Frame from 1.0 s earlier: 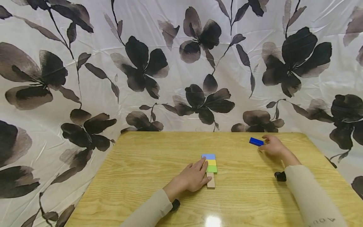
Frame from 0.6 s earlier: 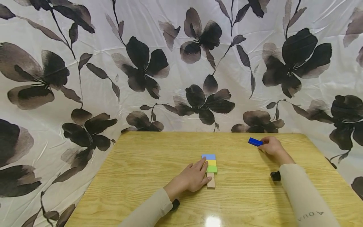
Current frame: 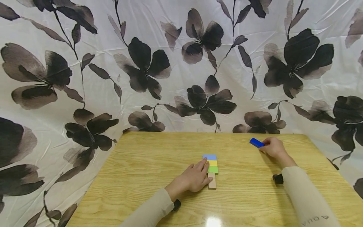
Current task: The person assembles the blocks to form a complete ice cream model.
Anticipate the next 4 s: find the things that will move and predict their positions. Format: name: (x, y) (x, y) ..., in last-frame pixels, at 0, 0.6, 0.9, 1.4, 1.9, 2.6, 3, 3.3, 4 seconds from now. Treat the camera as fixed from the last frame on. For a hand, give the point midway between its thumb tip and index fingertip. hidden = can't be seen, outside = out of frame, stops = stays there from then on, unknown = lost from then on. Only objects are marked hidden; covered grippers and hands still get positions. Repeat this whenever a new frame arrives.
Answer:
dark blue rectangular block: (257, 143) (254, 144) (247, 146) (239, 148) (231, 150) (223, 151) (217, 152) (214, 152) (210, 152)
right hand: (255, 145) (251, 146) (245, 148) (236, 151) (229, 152) (221, 152) (215, 152) (212, 153) (209, 152)

